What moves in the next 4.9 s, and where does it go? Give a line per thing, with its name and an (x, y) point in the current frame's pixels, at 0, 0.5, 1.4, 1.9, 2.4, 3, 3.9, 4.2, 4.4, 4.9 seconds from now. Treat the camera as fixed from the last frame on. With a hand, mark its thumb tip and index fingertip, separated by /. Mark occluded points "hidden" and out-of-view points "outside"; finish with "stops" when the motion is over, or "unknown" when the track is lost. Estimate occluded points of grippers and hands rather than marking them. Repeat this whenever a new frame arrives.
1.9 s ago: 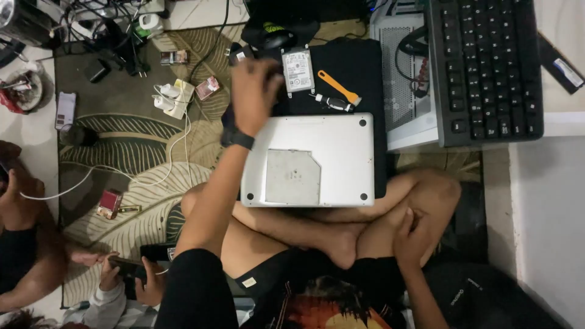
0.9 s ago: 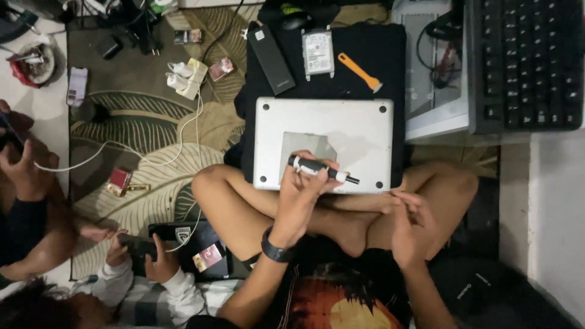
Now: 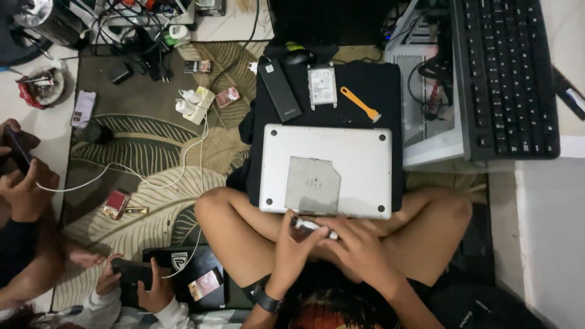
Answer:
black and white screwdriver: (315, 228) (358, 157) (377, 166) (383, 175) (375, 178) (349, 192) (341, 193) (344, 188) stops
slim optical drive: (313, 186) (313, 186) (310, 185) (324, 183) (325, 194) stops
left hand: (324, 232)/(313, 212) (285, 136)/(284, 130) (311, 201)/(304, 156) (322, 189)/(321, 175) (334, 200)/(331, 190) stops
right hand: (324, 243)/(320, 222) (358, 169)/(361, 147) (368, 173)/(404, 145) (363, 183)/(422, 155) (361, 182)/(417, 162) (339, 194)/(361, 172) (334, 201)/(344, 180) (335, 197)/(350, 172) (342, 197)/(356, 175) (345, 200)/(359, 177)

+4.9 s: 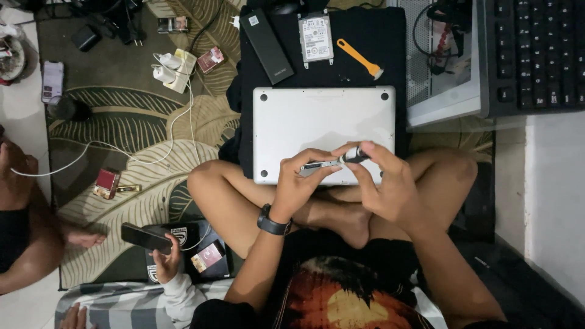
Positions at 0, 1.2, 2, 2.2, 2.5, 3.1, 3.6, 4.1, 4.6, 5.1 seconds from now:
black and white screwdriver: (353, 155) (353, 153) (397, 114) (387, 113) (376, 129) (367, 138) (379, 132) (374, 121) (364, 122) (323, 110)
right hand: (349, 167)/(364, 142) (347, 164)/(365, 135) (374, 115)/(379, 110) (365, 114)/(374, 110) (353, 124)/(367, 120) (352, 128)/(359, 125) (362, 124)/(370, 120) (361, 109)/(361, 104) (349, 114)/(351, 110) (313, 103)/(316, 98)

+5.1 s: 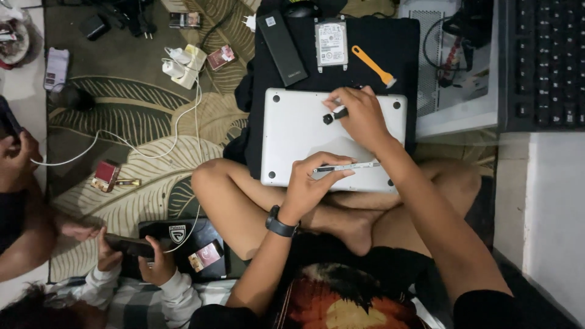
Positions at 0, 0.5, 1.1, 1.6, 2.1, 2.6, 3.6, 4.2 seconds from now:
black and white screwdriver: (336, 114) (292, 70) (375, 131) (367, 186) (352, 143) (351, 125) (385, 148) (377, 147)
slim optical drive: (346, 167) (344, 166) (339, 162) (337, 169) (337, 154) (333, 150) stops
left hand: (351, 171)/(347, 164) (350, 171)/(344, 163) (344, 168)/(339, 160) (345, 173)/(342, 163) (334, 157)/(327, 149) (331, 151)/(322, 141) (325, 144)/(325, 148) (325, 141)/(326, 148)
right hand: (327, 107)/(331, 102) (289, 68)/(288, 65) (345, 118)/(343, 115) (352, 163)/(351, 163) (351, 123)/(346, 129) (340, 123)/(337, 123) (358, 152)/(359, 143) (356, 149)/(362, 161)

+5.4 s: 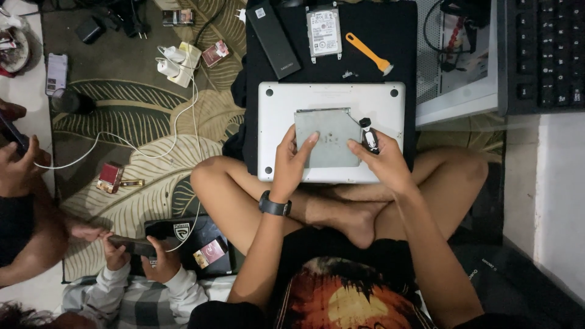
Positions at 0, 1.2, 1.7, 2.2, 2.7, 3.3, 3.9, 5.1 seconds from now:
black and white screwdriver: (368, 136) (396, 126) (396, 132) (397, 136) (397, 137) (382, 130) (374, 123) (368, 96)
orange brush: (369, 53) (369, 53) (369, 53) (369, 53) (369, 53) (369, 53) (369, 53) (384, 35)
slim optical drive: (327, 139) (349, 123) (341, 134) (347, 145) (347, 146) (334, 134) stops
gray metal drive cover: hidden (313, 132) (300, 144) (262, 165) (262, 166) (283, 159) (305, 126) (273, 140)
left hand: (315, 137)/(311, 122) (275, 126)/(279, 135) (269, 124)/(279, 132) (262, 130)/(272, 132) (262, 132)/(273, 133) (264, 128)/(277, 137) (279, 122)/(282, 118) (276, 128)/(277, 101)
right hand: (348, 143)/(355, 146) (373, 126)/(370, 127) (375, 133)/(375, 129) (379, 137)/(382, 132) (381, 139)/(384, 132) (366, 133)/(363, 133) (366, 130)/(380, 123) (391, 53)/(393, 51)

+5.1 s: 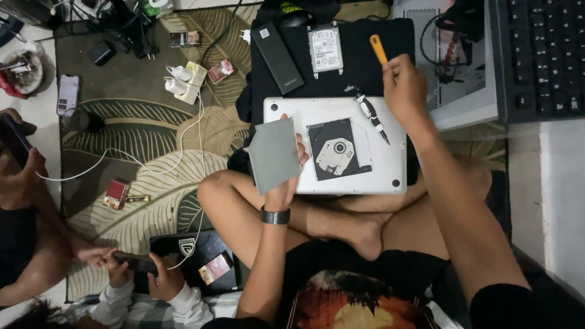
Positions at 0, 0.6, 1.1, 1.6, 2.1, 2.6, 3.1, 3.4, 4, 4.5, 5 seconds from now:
orange brush: (380, 53) (372, 52) (343, 78) (351, 62) (370, 46) (372, 47) (290, 47) (288, 42) (375, 202) (357, 221) (408, 194)
gray metal drive cover: (275, 154) (278, 150) (276, 152) (275, 152) (276, 151) (274, 151) (274, 148) (276, 147) (326, 198) (350, 203) (352, 195)
left hand: (278, 143)/(279, 117) (254, 140)/(276, 113) (265, 140)/(275, 116) (266, 142)/(275, 116) (271, 142)/(275, 115) (261, 140)/(273, 114) (231, 148)/(274, 113) (238, 142)/(272, 111) (290, 184)/(326, 158) (319, 185)/(351, 174) (312, 180)/(343, 156)
right hand: (387, 69)/(389, 68) (369, 61)/(380, 55) (347, 91)/(347, 85) (343, 71)/(345, 75) (360, 59)/(357, 61) (362, 59)/(360, 62) (290, 55)/(297, 53) (282, 48)/(286, 43) (355, 200)/(362, 197) (341, 219)/(341, 219) (395, 192)/(387, 195)

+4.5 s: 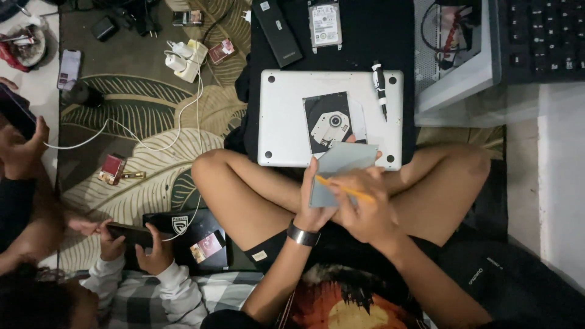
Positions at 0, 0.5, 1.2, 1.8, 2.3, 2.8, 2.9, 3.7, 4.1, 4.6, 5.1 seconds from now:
orange brush: (346, 189) (398, 161) (412, 141) (422, 183) (363, 198) (381, 166) (397, 149) (386, 170) (368, 179) (417, 193) (389, 152)
gray metal drive cover: (340, 172) (342, 163) (332, 167) (332, 142) (335, 150) (353, 164) (356, 176) (341, 163) (347, 159) (346, 150) (352, 163)
left hand: (309, 152)/(342, 143) (301, 145)/(335, 125) (292, 148)/(337, 126) (282, 130)/(311, 97) (297, 143)/(316, 110) (325, 148)/(355, 121) (328, 163)/(354, 143) (298, 149)/(326, 122) (311, 139)/(347, 120) (332, 162)/(338, 147) (348, 184)/(350, 164)
right hand: (329, 185)/(329, 185) (384, 157)/(376, 161) (400, 135)/(396, 140) (409, 176)/(402, 179) (352, 187)/(348, 189) (366, 162)/(361, 169) (376, 149)/(369, 153) (370, 163)/(365, 168) (349, 178)/(346, 184) (403, 187)/(401, 181) (376, 150)/(371, 153)

